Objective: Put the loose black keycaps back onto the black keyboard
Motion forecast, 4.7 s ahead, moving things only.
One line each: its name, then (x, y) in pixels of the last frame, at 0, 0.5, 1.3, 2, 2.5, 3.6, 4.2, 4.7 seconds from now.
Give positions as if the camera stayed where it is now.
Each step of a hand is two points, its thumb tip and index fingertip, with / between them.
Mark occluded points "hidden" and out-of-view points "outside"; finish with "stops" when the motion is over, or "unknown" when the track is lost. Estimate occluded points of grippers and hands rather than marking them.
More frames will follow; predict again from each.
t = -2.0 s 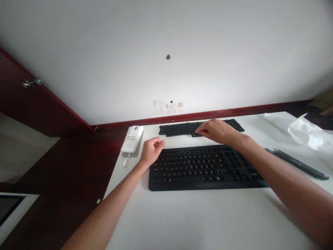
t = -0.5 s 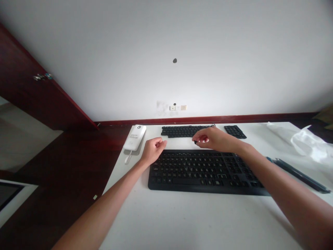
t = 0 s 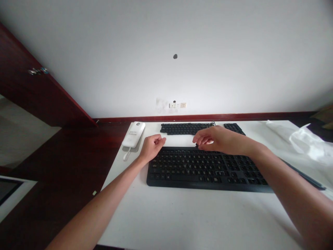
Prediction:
small black keycap: (197, 146) (202, 175) hidden hidden hidden hidden hidden hidden
right hand: (199, 148)/(195, 145) (210, 176)/(201, 179) (206, 172)/(203, 182) (206, 173)/(200, 181) (204, 182)/(198, 170) (209, 171)/(204, 175) unknown

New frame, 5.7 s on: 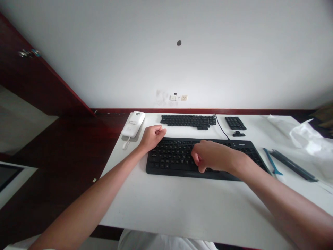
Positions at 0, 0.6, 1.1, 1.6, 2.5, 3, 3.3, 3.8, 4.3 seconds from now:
small black keycap: (200, 128) (200, 128) (200, 128) (200, 128) (199, 131) (207, 148) hidden hidden hidden
right hand: (205, 171)/(201, 169) (203, 171)/(198, 159) (207, 128)/(201, 129) (206, 130)/(202, 131) (203, 131)/(198, 132) (210, 150)/(205, 149) (215, 166)/(209, 167) (213, 160)/(212, 170) (213, 169)/(206, 166)

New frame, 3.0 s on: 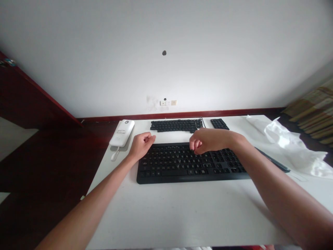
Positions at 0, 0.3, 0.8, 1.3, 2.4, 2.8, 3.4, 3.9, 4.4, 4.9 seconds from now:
right hand: (198, 153)/(193, 152) (203, 169)/(198, 169) (201, 163)/(200, 173) (202, 171)/(196, 169) (199, 127)/(195, 129) unknown

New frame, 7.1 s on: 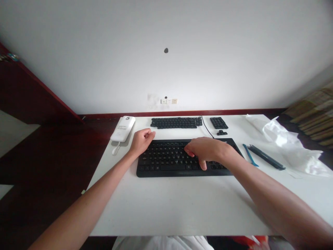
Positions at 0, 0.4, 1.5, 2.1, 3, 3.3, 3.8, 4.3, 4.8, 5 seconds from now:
left hand: (155, 132)/(146, 139) (154, 132)/(145, 139) (154, 133)/(145, 140) (171, 151)/(172, 145) (176, 180)/(186, 154) (175, 176)/(183, 153) (161, 135)/(162, 136) (156, 130)/(158, 136) stops
right hand: (206, 168)/(192, 157) (206, 167)/(193, 157) (199, 168)/(194, 156) (199, 169)/(194, 156) (199, 168)/(193, 155) (196, 164)/(192, 154) (185, 153)/(186, 157) (159, 173)/(152, 170) (161, 173)/(149, 167) (162, 173)/(150, 165)

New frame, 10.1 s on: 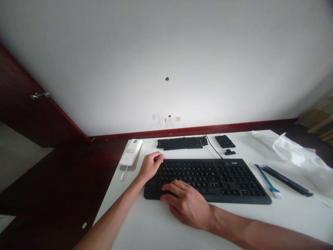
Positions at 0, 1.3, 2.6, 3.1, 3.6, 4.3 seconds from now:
wide black keycap: (198, 147) (199, 146) (219, 179) (217, 183) stops
right hand: (171, 204)/(162, 201) (203, 147)/(197, 145) (221, 184)/(217, 179) (219, 186)/(215, 182) (218, 186)/(214, 183) (218, 187)/(215, 185)

